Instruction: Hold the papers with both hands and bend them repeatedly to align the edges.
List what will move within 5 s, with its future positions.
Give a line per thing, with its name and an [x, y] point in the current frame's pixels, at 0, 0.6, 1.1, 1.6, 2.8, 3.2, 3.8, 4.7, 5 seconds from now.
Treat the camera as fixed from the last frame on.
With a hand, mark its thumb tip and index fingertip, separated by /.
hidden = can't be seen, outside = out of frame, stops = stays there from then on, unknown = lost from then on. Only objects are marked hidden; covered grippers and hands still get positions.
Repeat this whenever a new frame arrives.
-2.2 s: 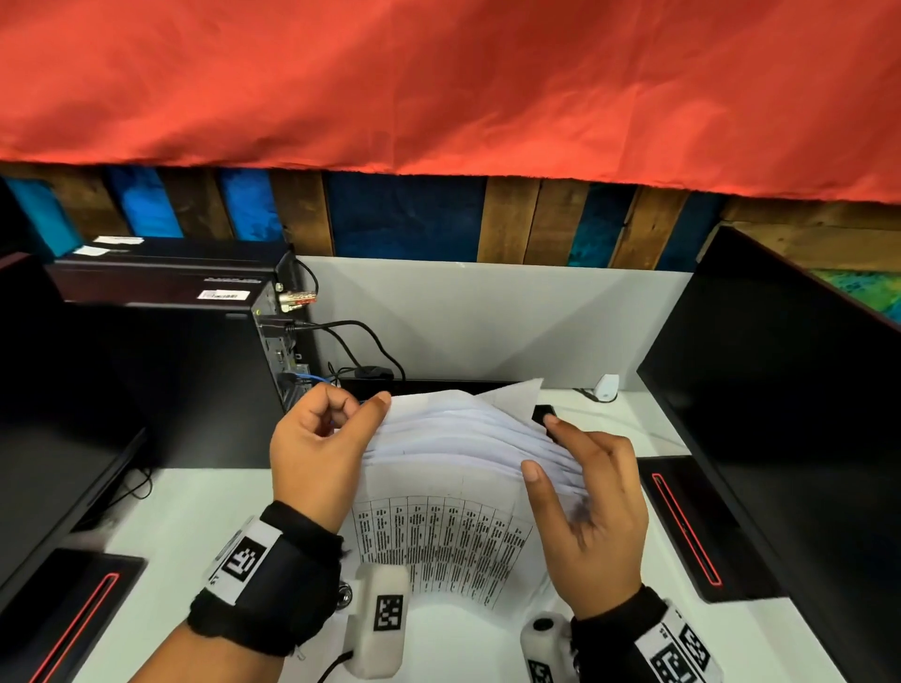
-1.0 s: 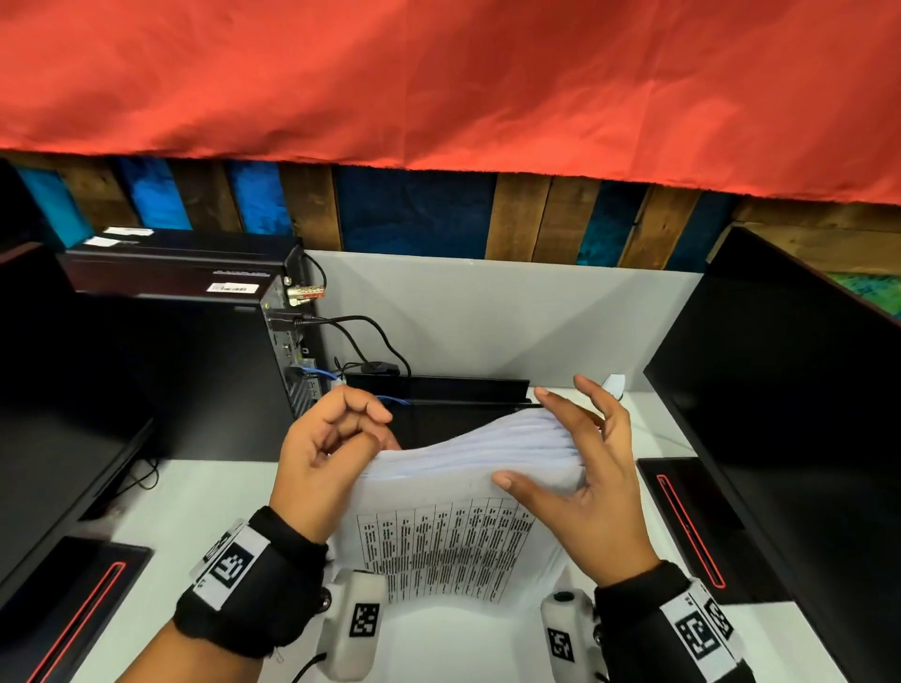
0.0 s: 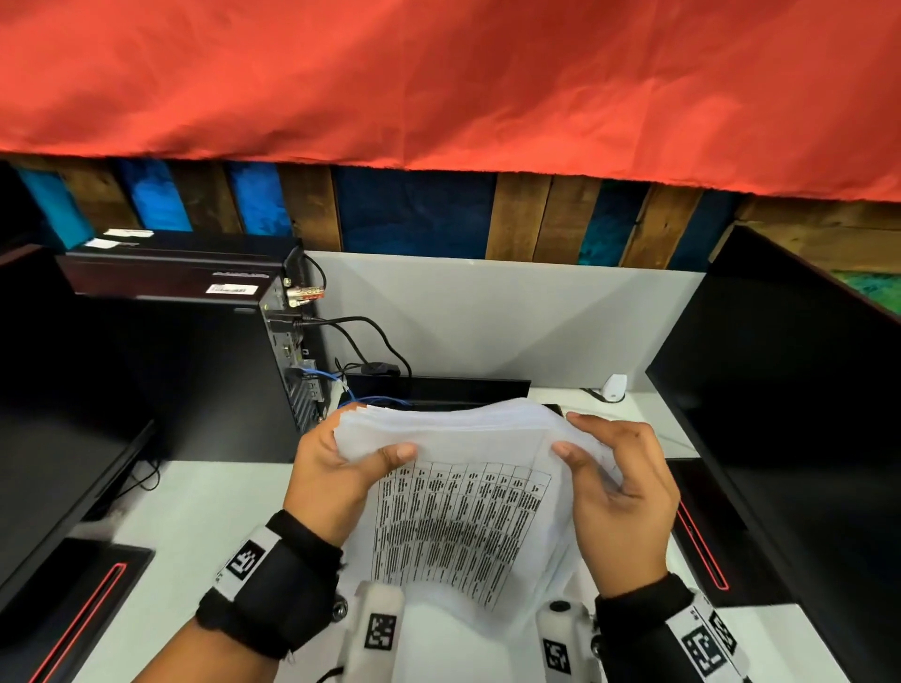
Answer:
stack of printed white papers: [462, 510] [448, 500] [445, 500] [442, 495] [461, 483] [462, 482] [454, 485] [459, 494] [465, 478]
left hand: [409, 454]/[397, 422] [385, 394]/[355, 390] [367, 409]/[349, 398] [354, 410]/[365, 410] [426, 481]/[407, 424] [432, 491]/[414, 426] [387, 388]/[383, 393] [396, 419]/[379, 385] [427, 482]/[394, 408]
right hand: [562, 446]/[571, 420] [520, 462]/[535, 421] [512, 470]/[531, 428] [511, 472]/[525, 435] [527, 461]/[553, 418] [527, 446]/[573, 397] [510, 453]/[525, 418] [522, 457]/[549, 408] [556, 446]/[560, 411]

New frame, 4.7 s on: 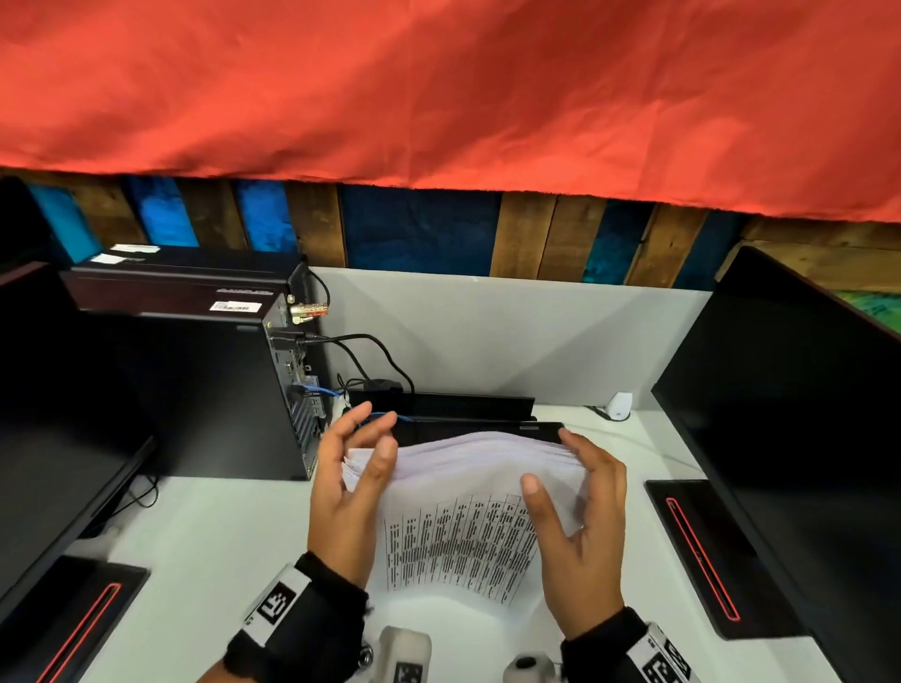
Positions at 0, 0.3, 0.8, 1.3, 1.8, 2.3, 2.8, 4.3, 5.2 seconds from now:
stack of printed white papers: [462, 524] [468, 506] [468, 511] [457, 513] [451, 514] [448, 520] [455, 504] [449, 500] [456, 490]
left hand: [398, 446]/[381, 408] [429, 512]/[397, 431] [433, 536]/[421, 475] [420, 496]/[401, 442] [375, 412]/[370, 411] [357, 421]/[369, 405] [390, 468]/[375, 403] [427, 501]/[395, 415] [402, 477]/[389, 424]
right hand: [527, 485]/[555, 434] [562, 475]/[566, 435] [508, 527]/[521, 484] [513, 491]/[522, 456] [509, 479]/[532, 438] [507, 486]/[530, 441] [530, 486]/[564, 431] [507, 470]/[535, 411] [525, 465]/[553, 422]

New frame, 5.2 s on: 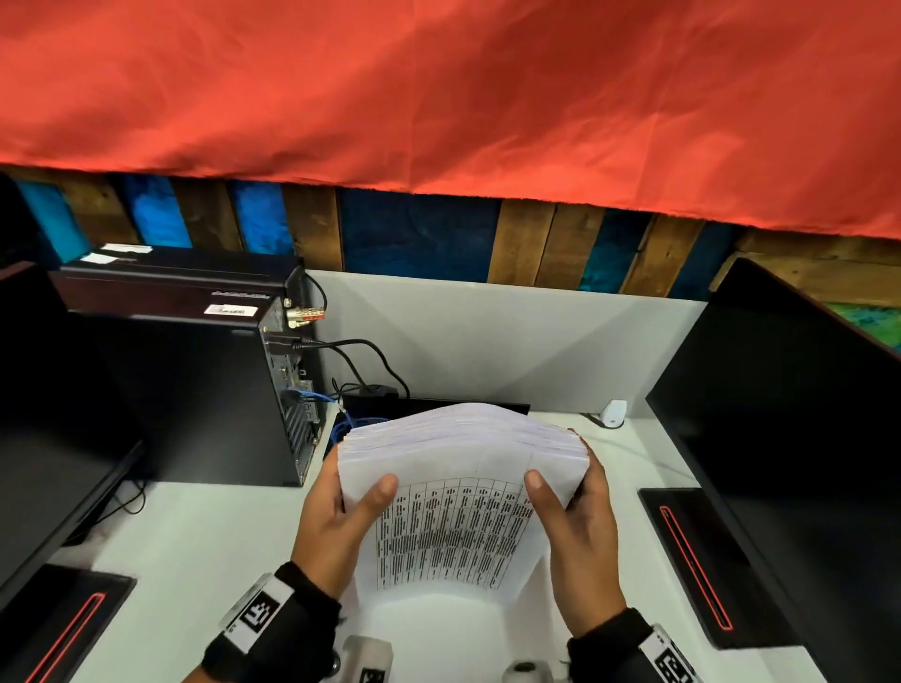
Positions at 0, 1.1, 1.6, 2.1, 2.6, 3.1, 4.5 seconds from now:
left hand: [403, 489]/[387, 433] [423, 500]/[407, 447] [375, 412]/[382, 417] [381, 418]/[384, 418] [411, 446]/[380, 398] [400, 469]/[380, 413] [363, 491]/[359, 468]
right hand: [526, 477]/[553, 432] [497, 502]/[528, 449] [500, 479]/[534, 439] [504, 478]/[527, 432] [511, 472]/[561, 426] [523, 466]/[541, 439] [552, 528]/[560, 505]

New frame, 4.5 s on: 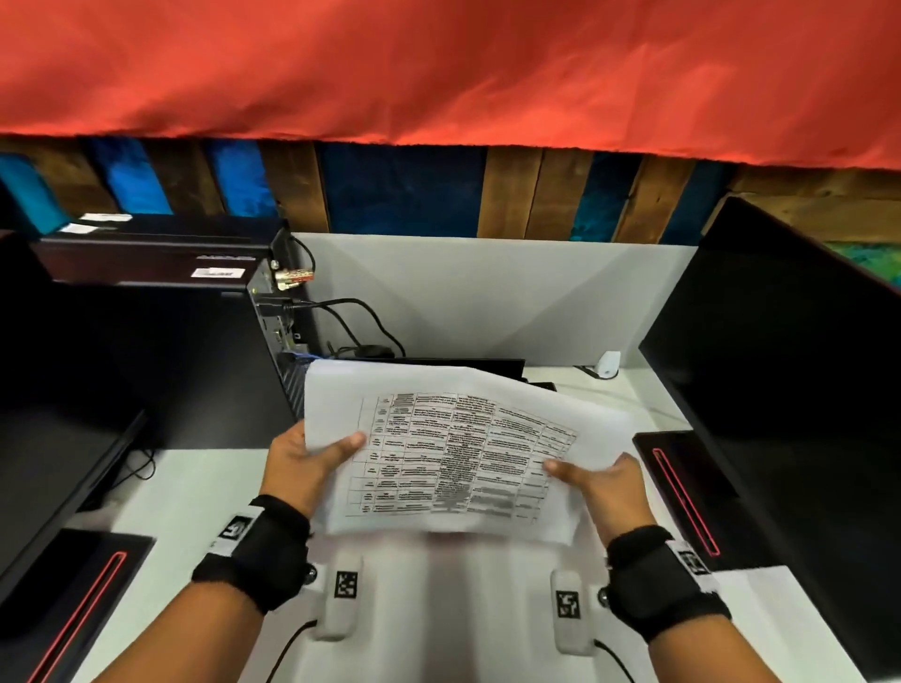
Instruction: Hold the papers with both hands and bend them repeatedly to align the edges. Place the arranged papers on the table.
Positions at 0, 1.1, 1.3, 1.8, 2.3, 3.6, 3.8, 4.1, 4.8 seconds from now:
stack of printed white papers: [459, 453] [435, 482] [434, 482] [431, 480] [437, 473] [443, 469] [444, 483] [446, 480] [437, 467]
left hand: [363, 442]/[357, 420] [320, 431]/[325, 428] [329, 435]/[323, 428] [341, 437]/[323, 422] [343, 482]/[336, 459] [346, 492]/[344, 478] [351, 526]/[343, 510] [344, 535]/[333, 528] [327, 504]/[331, 482]
right hand: [546, 467]/[553, 447] [526, 474]/[533, 435] [528, 470]/[545, 430] [523, 469]/[550, 424] [531, 482]/[534, 461] [528, 492]/[533, 477] [517, 523]/[528, 501] [517, 532]/[526, 517] [525, 512]/[518, 498]

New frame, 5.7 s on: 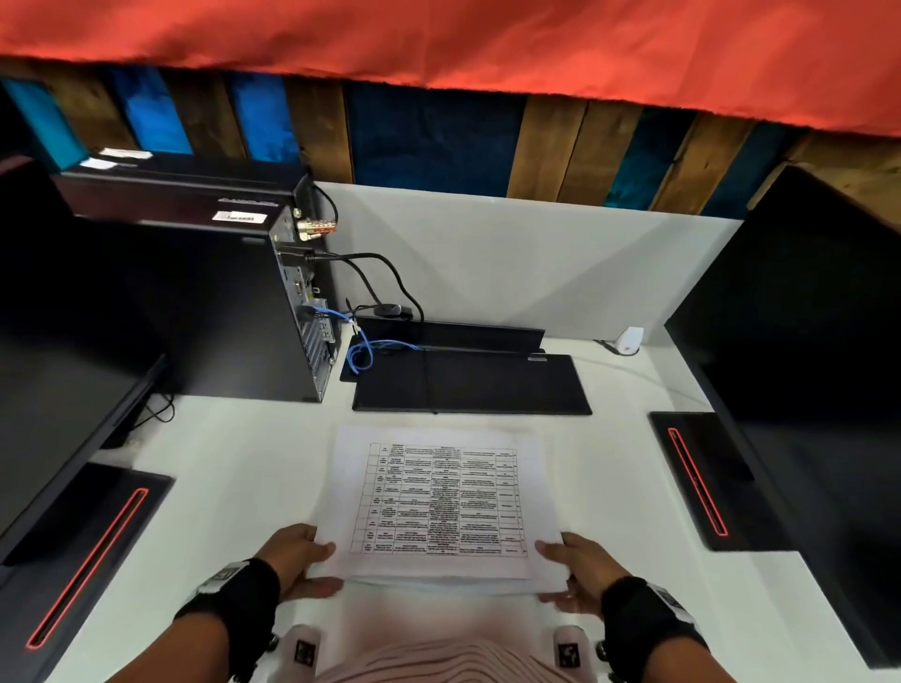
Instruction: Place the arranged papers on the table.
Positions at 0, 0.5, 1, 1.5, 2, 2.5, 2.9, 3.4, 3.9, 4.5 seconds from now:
stack of printed white papers: [442, 504] [445, 496] [445, 462] [439, 466] [440, 461] [443, 471] [437, 471] [432, 470] [447, 463] [440, 468]
left hand: [334, 556]/[332, 549] [357, 528]/[344, 487] [354, 480]/[349, 453] [338, 427]/[337, 431] [335, 420]/[331, 419] [310, 423]/[329, 417] [308, 425]/[334, 422] [361, 479]/[342, 430] [349, 472]/[347, 447] [347, 471]/[346, 446]
right hand: [530, 548]/[534, 548] [524, 543]/[527, 511] [545, 484]/[549, 457] [528, 467]/[546, 423] [535, 461]/[542, 425] [532, 474]/[556, 436] [530, 473]/[561, 428] [528, 468]/[565, 441] [542, 474]/[556, 464] [476, 445]/[456, 437]

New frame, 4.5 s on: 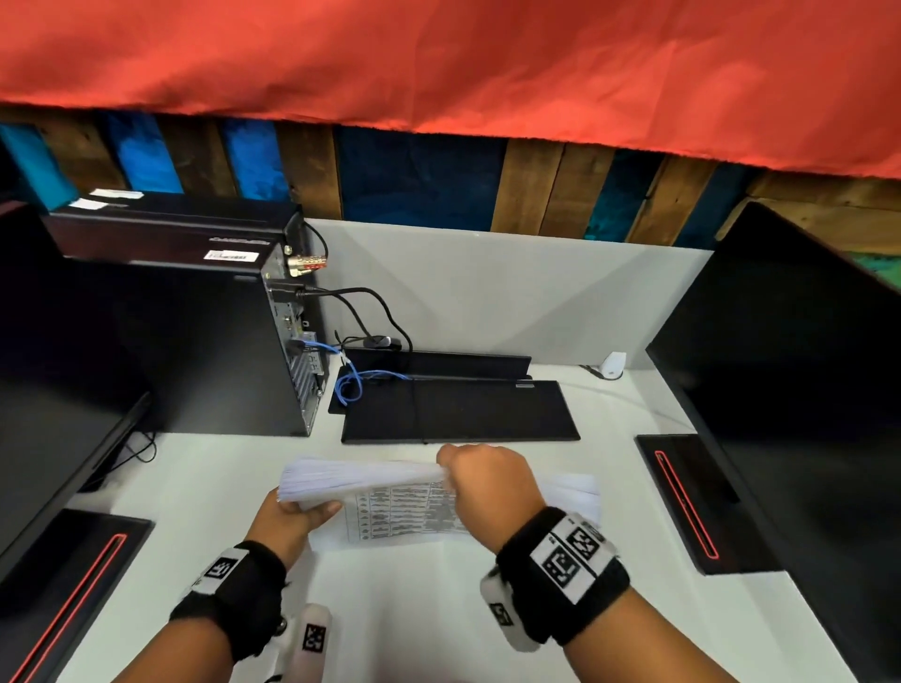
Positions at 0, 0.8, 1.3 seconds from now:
stack of printed white papers: [434, 501] [592, 548] [601, 558]
left hand: [339, 508]/[337, 481] [539, 538]/[521, 546] [515, 552]/[521, 555]
right hand: [470, 478]/[449, 469] [659, 543]/[666, 549] [653, 553]/[674, 541]

